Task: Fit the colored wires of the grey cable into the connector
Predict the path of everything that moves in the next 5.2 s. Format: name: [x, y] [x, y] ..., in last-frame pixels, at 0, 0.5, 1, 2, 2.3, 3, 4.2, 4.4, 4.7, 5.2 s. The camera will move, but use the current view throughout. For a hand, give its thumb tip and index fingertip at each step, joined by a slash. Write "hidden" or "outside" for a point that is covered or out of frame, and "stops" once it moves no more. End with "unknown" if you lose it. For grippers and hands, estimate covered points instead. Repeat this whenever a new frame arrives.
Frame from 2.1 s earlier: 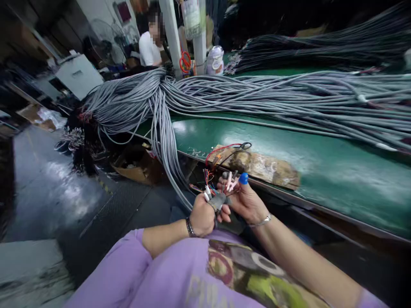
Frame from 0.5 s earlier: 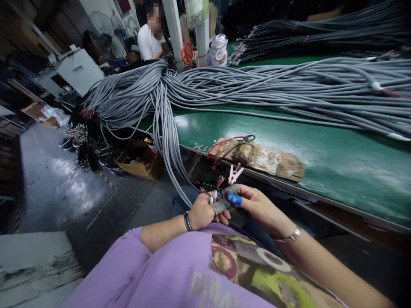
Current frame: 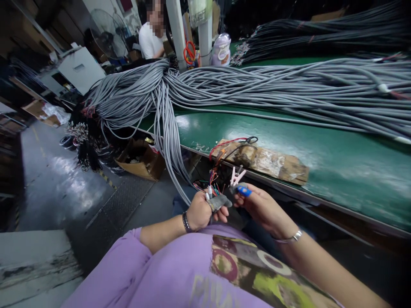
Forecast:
grey cable with colored wire ends: [211, 194] [217, 189] [215, 193] [214, 193] [214, 194] [219, 210] [221, 208] [217, 204] [215, 205] [212, 202]
left hand: [227, 196]/[227, 208] [237, 192]/[237, 204] [232, 195]/[232, 208] [232, 193]/[231, 206] [229, 195]/[232, 200] [238, 218]/[235, 221] [232, 210]/[228, 221] [230, 207]/[227, 214] [232, 208]/[225, 220] [226, 205]/[223, 207]
right hand: [240, 188]/[237, 194] [245, 167]/[231, 175] [247, 166]/[232, 175] [252, 170]/[236, 177] [252, 179]/[242, 185] [227, 212]/[226, 210] [227, 201]/[230, 203] [227, 204]/[229, 206] [227, 203]/[229, 203] [224, 204]/[227, 203]

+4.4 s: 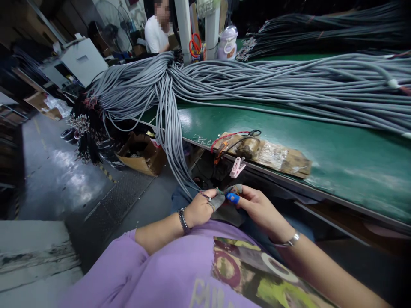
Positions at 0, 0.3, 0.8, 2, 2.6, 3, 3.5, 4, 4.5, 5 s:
left hand: [230, 198]/[227, 206] [232, 200]/[224, 212] [226, 197]/[223, 200] [225, 194]/[222, 204] [224, 191]/[219, 202] [226, 192]/[223, 204] [224, 189]/[221, 200] [232, 203]/[224, 207] [228, 193]/[222, 204] [228, 195]/[222, 207]
right hand: [227, 195]/[229, 198] [228, 194]/[230, 195] [224, 195]/[228, 196] [225, 191]/[224, 189] [243, 178]/[250, 184] [224, 191]/[222, 189] [225, 188]/[229, 194] [219, 190]/[223, 194] [224, 185]/[228, 193] [231, 184]/[227, 188]

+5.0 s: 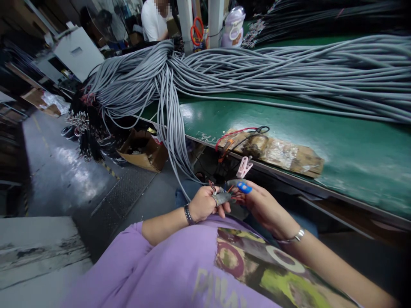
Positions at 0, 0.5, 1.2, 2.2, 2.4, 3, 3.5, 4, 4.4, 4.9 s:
grey cable with colored wire ends: [218, 192] [218, 193] [215, 191] [215, 189] [215, 189] [225, 185] [227, 186] [226, 187] [226, 186] [222, 188]
left hand: [234, 195]/[227, 206] [233, 196]/[228, 208] [229, 191]/[226, 202] [229, 188]/[225, 199] [227, 188]/[222, 197] [241, 184]/[236, 194] [245, 185]/[238, 195] [241, 186]/[236, 195] [243, 185]/[238, 193] [236, 184]/[232, 194]
right hand: [236, 184]/[232, 187] [227, 188]/[231, 193] [228, 189]/[230, 191] [230, 187]/[235, 193] [231, 187]/[234, 192] [254, 161]/[245, 176] [254, 155]/[236, 167] [253, 157]/[238, 169] [253, 156]/[237, 167] [252, 156]/[241, 162]

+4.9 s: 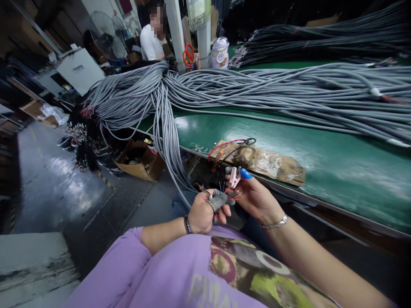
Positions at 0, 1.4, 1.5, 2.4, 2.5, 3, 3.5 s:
left hand: [227, 194]/[225, 203] [236, 205]/[229, 213] [240, 210]/[230, 218] [230, 195]/[230, 205] [230, 194]/[230, 204] [233, 195]/[232, 204] [227, 199]/[227, 207]
right hand: [242, 166]/[232, 173] [231, 200]/[232, 202] [229, 201]/[230, 205] [237, 176]/[231, 186] [238, 175]/[233, 187] [243, 167]/[229, 178] [240, 170]/[231, 177]

